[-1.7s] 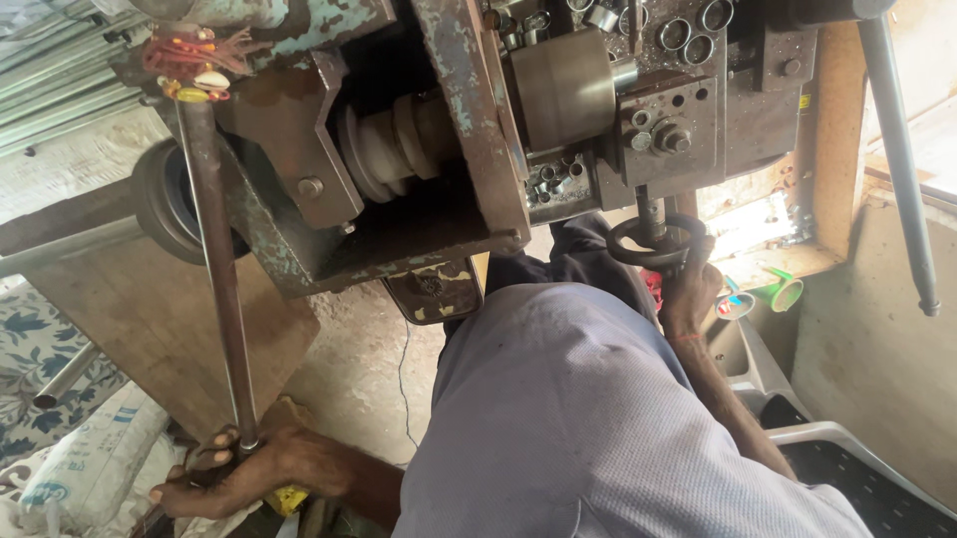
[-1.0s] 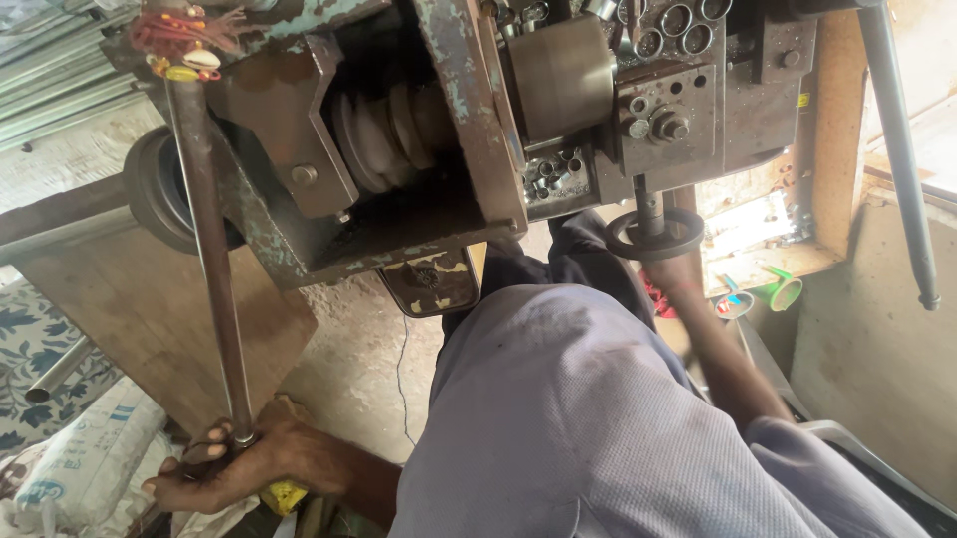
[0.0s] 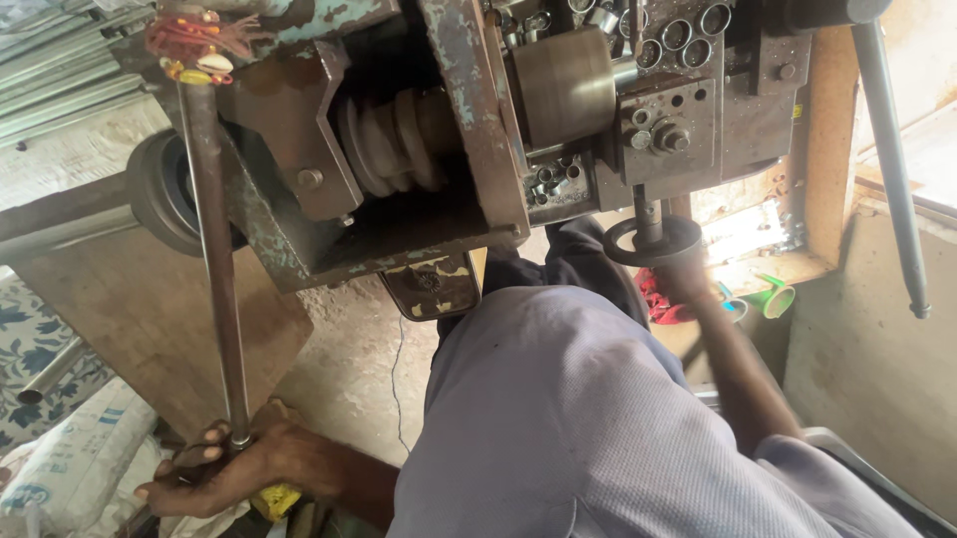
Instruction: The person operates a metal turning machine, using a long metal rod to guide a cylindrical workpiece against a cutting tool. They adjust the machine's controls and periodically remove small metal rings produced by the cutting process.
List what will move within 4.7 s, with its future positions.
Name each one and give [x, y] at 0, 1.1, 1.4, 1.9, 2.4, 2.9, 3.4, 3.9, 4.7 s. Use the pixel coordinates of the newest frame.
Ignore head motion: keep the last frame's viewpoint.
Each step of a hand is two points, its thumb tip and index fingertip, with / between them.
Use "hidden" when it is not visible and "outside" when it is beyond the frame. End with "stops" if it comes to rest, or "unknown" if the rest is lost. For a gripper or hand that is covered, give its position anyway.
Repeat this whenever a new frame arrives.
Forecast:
right hand: [642, 241]/[640, 230] [622, 237]/[626, 238] [623, 278]/[616, 279] [616, 278]/[625, 248] [672, 245]/[645, 273] [729, 236]/[672, 254] [666, 247]/[659, 248] [647, 251]/[650, 240] [703, 243]/[658, 259]

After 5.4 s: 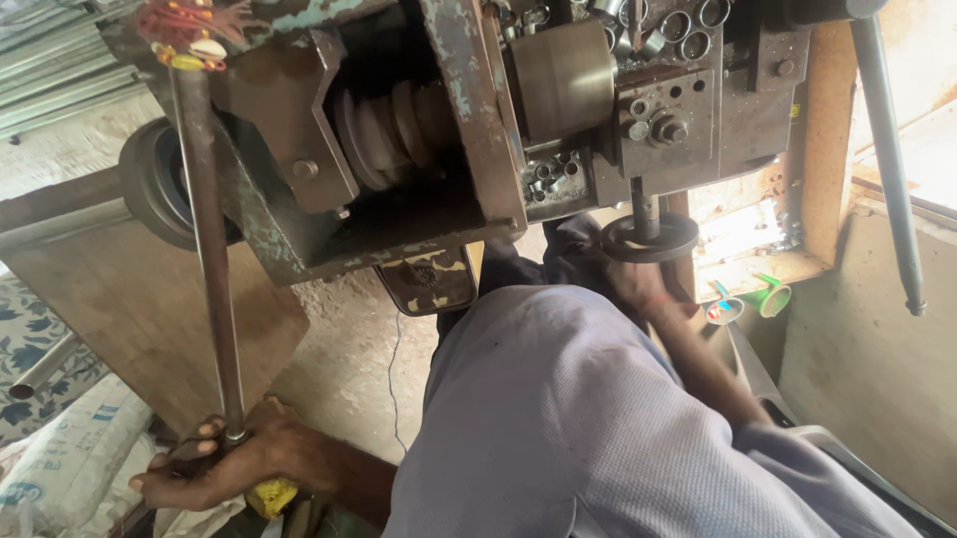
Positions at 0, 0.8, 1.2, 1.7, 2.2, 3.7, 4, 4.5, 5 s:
right hand: [603, 237]/[607, 231] [610, 269]/[597, 248] [610, 264]/[607, 261] [719, 237]/[669, 252] [612, 234]/[617, 224] [674, 247]/[671, 240] [720, 234]/[667, 251] [606, 250]/[608, 236] [635, 252]/[623, 234]

